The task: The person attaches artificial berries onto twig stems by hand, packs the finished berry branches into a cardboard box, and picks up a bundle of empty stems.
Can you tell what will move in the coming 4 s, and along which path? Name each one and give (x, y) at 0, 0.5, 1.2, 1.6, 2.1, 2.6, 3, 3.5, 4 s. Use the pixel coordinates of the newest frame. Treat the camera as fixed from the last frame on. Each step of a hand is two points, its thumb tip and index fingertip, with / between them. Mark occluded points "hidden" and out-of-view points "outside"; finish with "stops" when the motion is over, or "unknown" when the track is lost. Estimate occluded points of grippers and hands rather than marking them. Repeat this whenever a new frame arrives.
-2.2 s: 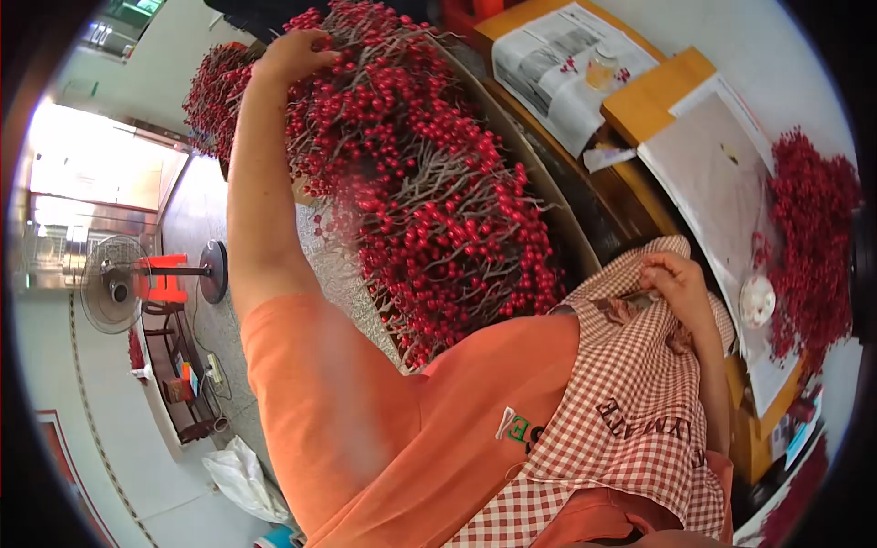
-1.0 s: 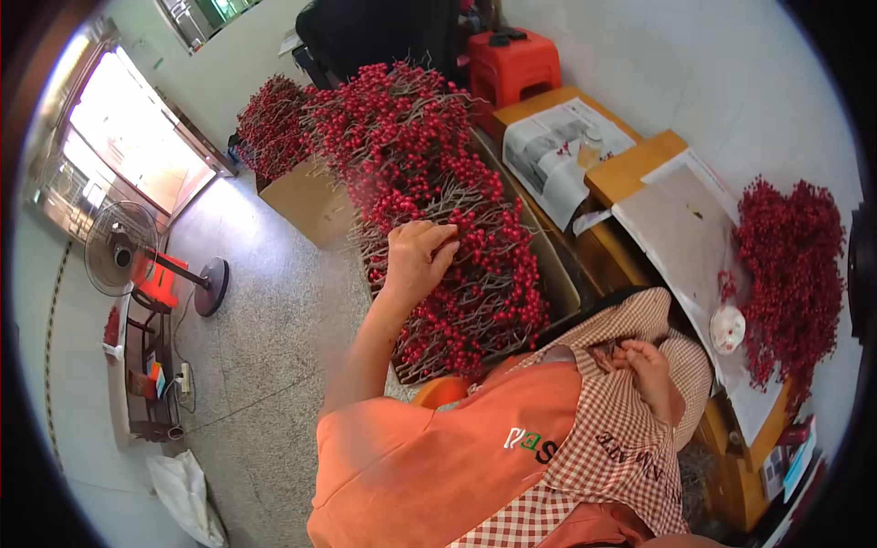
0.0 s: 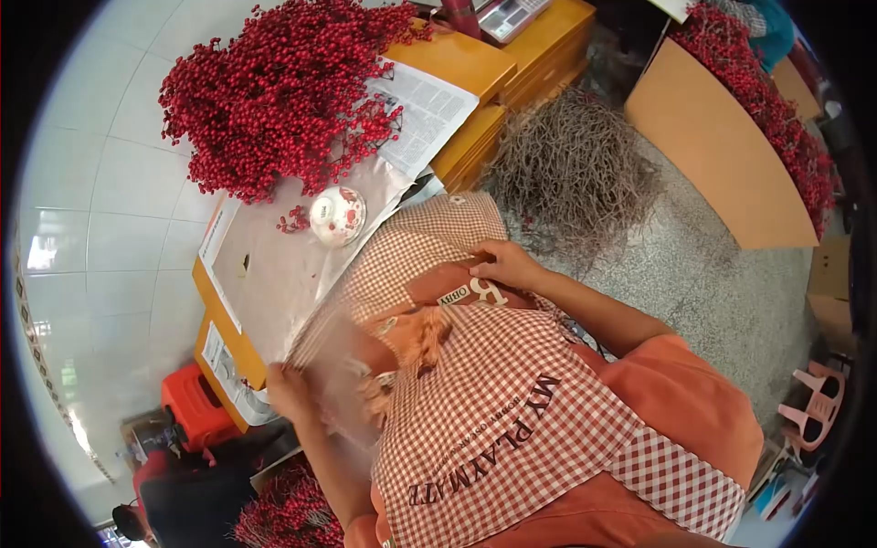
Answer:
cluster of red artificial berries: hidden hidden (218, 167) (247, 215) (257, 237) (257, 237) hidden hidden hidden
clump of red artificial berries: hidden hidden (187, 96) (187, 96) (193, 86) (229, 144) (224, 150) (230, 206) (260, 215)
left hand: (290, 367)/(290, 367) (295, 352)/(290, 349) (223, 174)/(204, 161) (246, 244)/(235, 227) (195, 90)/(170, 73) (228, 238)/(227, 229) (260, 171)/(226, 154) (198, 186)/(200, 180) (241, 232)/(247, 234)
right hand: (473, 274)/(476, 256) (427, 272)/(408, 255) (439, 248)/(440, 236) (454, 251)/(454, 240) stops

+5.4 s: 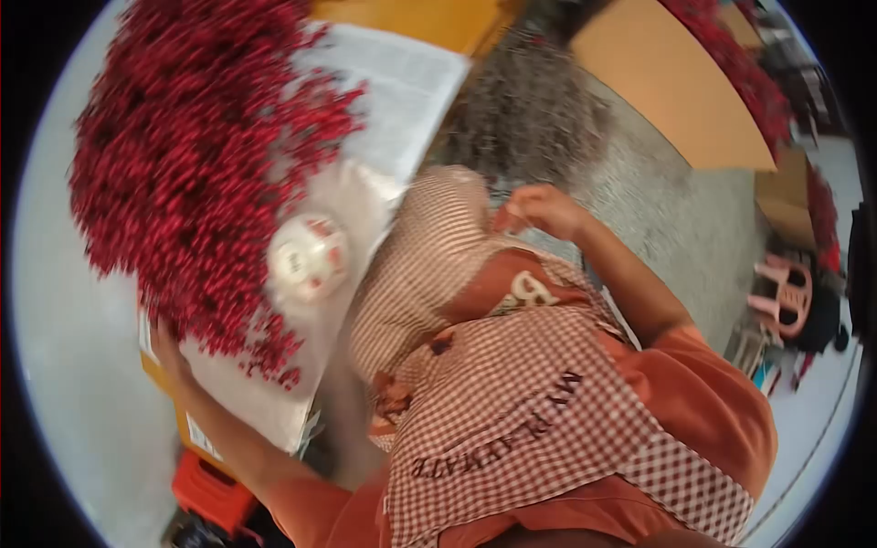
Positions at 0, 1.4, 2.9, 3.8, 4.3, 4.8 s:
bundle of bare twig stems: hidden (524, 184) (559, 201) (561, 199) (325, 386) (269, 284)
left hand: (158, 316)/(157, 303) (467, 174)/(447, 171) (475, 155)/(461, 143) (624, 253)/(533, 166) (346, 383)/(289, 380) (304, 282)/(267, 283)
right hand: (513, 208)/(509, 213) (490, 199)/(504, 203) (559, 205)/(560, 206) (588, 241)/(575, 204) (430, 237)/(421, 216) (422, 234)/(401, 202)

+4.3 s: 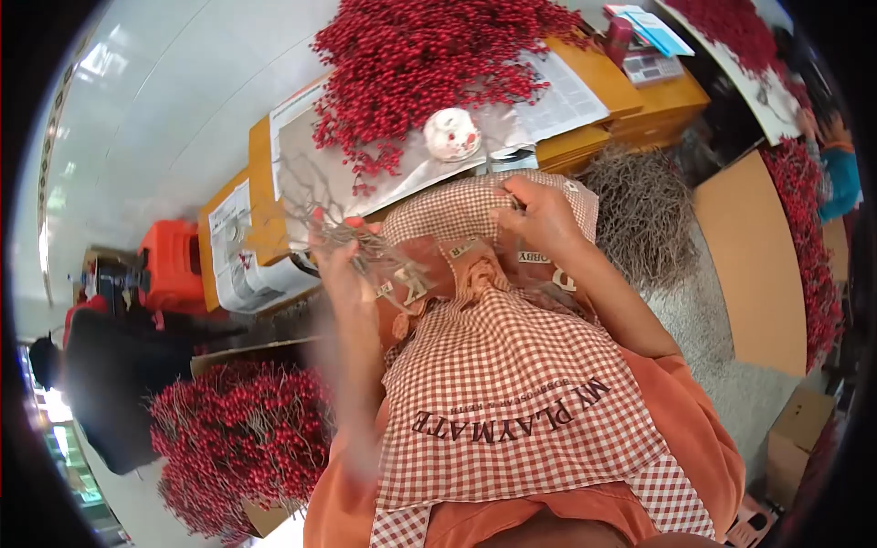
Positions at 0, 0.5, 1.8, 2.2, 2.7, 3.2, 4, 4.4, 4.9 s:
bundle of bare twig stems: (343, 236) (376, 156) (356, 178) stops
single bare twig stem: hidden hidden hidden (592, 138) (524, 106) (542, 126) (584, 54) (574, 71) (574, 71)
left hand: (358, 244)/(327, 209) (397, 175)/(375, 156) (436, 214)/(451, 227) (295, 243)/(321, 235) (326, 267)/(322, 261) (483, 216)/(504, 178) (451, 244)/(456, 234) (330, 265)/(324, 253) (352, 206)/(356, 215)
right hand: (497, 212)/(505, 197) (495, 206)/(500, 178) (540, 139)/(535, 134) (575, 172)/(568, 180) (522, 219)/(514, 226) (550, 200)/(548, 189) (582, 75)/(609, 70) (511, 113)/(510, 106) (383, 225)/(393, 214)

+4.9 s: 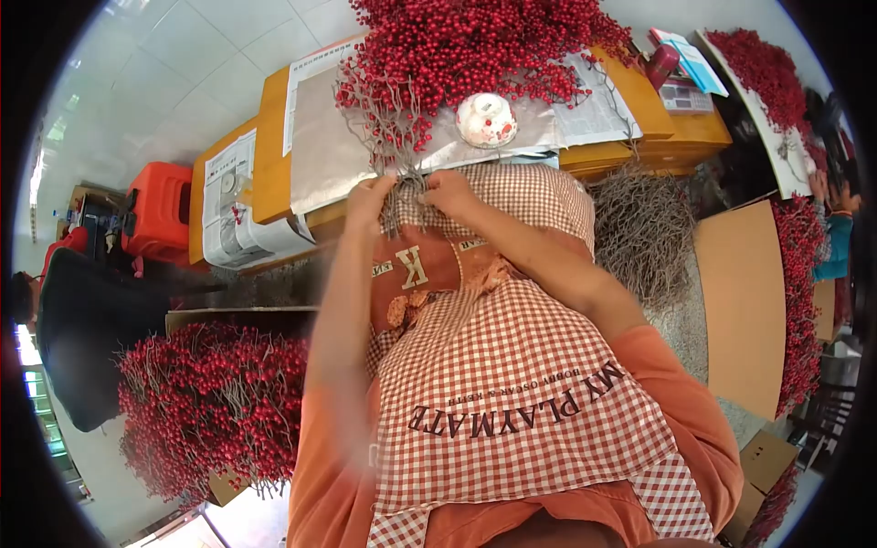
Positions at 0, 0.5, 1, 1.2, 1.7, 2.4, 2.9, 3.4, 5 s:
bundle of bare twig stems: (397, 153) (369, 163) (403, 185) (398, 192) (436, 230) (332, 212) (378, 188) (378, 186) hidden
small bunch of bare twig stems: hidden hidden hidden hidden (494, 226) (651, 74) (639, 72) (643, 102) (643, 102)
left hand: (394, 173)/(394, 183) (405, 199)/(392, 175) (426, 197)/(431, 195) (425, 198)/(437, 203) (466, 249)/(473, 261) (366, 238)/(374, 242) (392, 207)/(413, 199) (394, 205)/(412, 183) (334, 263)/(341, 296)
right hand: (417, 200)/(427, 191) (436, 212)/(433, 197) (450, 212)/(449, 217) (466, 197)/(469, 202) (519, 243)/(517, 232) (650, 105)/(651, 114) (637, 101)/(640, 98) (442, 257)/(435, 222) (548, 246)/(546, 240)

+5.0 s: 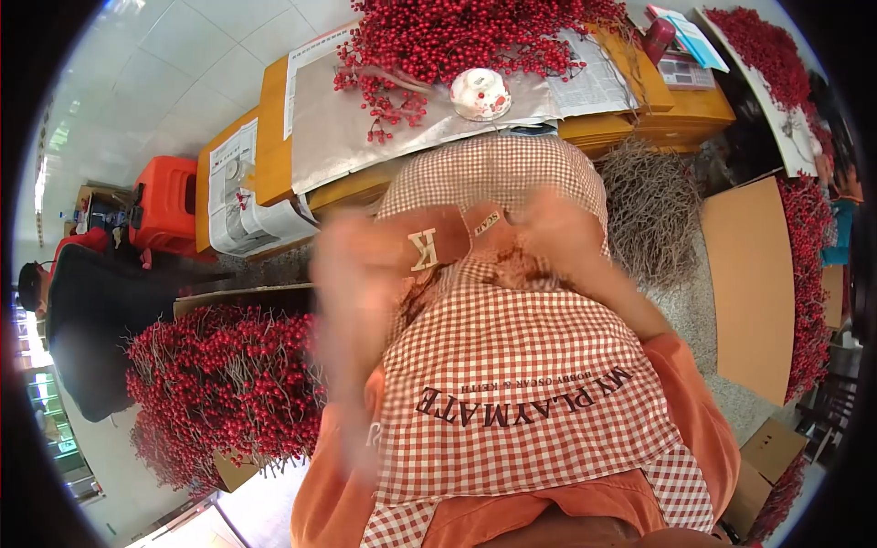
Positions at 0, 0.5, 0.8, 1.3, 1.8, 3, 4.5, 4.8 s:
bundle of bare twig stems: hidden (509, 125) (479, 150) (425, 192) (417, 231) (441, 190) (651, 56) (651, 56)
left hand: (316, 226)/(324, 260) (323, 231)/(309, 234) (386, 189)/(388, 186) (424, 175)/(433, 163) (389, 164)/(392, 186) (452, 164)/(462, 162) (409, 203)/(402, 193) (395, 204)/(385, 195)
right hand: (542, 203)/(540, 198) (563, 174)/(546, 171) (524, 186)/(502, 187) (485, 219)/(469, 229) (475, 244)/(471, 260) (504, 218)/(487, 220) (602, 310)/(599, 317) (629, 280)/(626, 283)

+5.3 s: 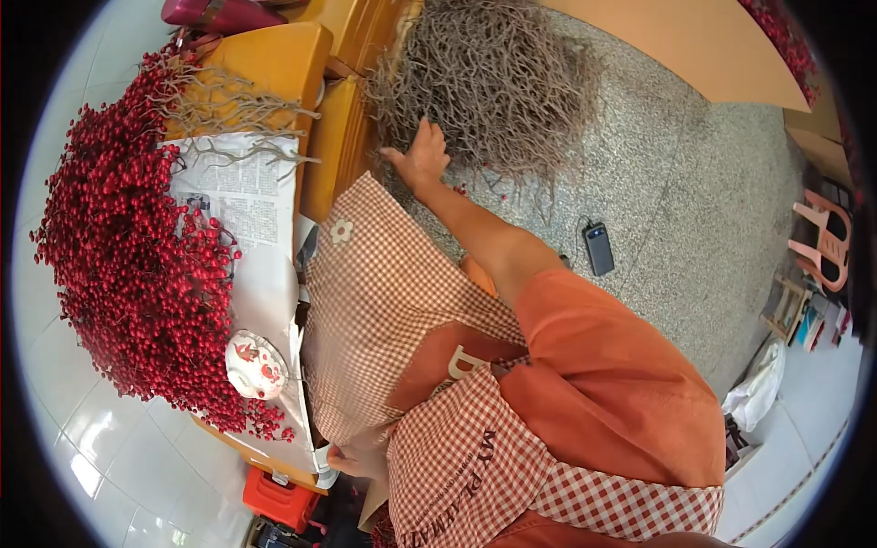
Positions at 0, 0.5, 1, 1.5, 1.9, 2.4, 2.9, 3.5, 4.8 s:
tangled bundle of bare twig stems: (459, 116) (450, 111) (605, 143) (444, 483) (372, 519) (334, 488) (338, 463) (333, 522) (315, 514)
left hand: (341, 446)/(339, 447) (336, 455)/(340, 447) (339, 452)/(332, 451) (426, 520)/outside (350, 501)/(332, 472) (329, 464)/(319, 453) (317, 512)/(314, 502) (316, 524)/(310, 511) (334, 498)/(336, 489)
right hand: (390, 153)/(418, 125) (450, 115)/(457, 100) (611, 129)/(595, 122) (472, 449)/(410, 409) (391, 515)/(344, 486) (315, 496)/(309, 487) (314, 418)/(299, 397) (310, 492)/(294, 486) (351, 513)/(350, 509)

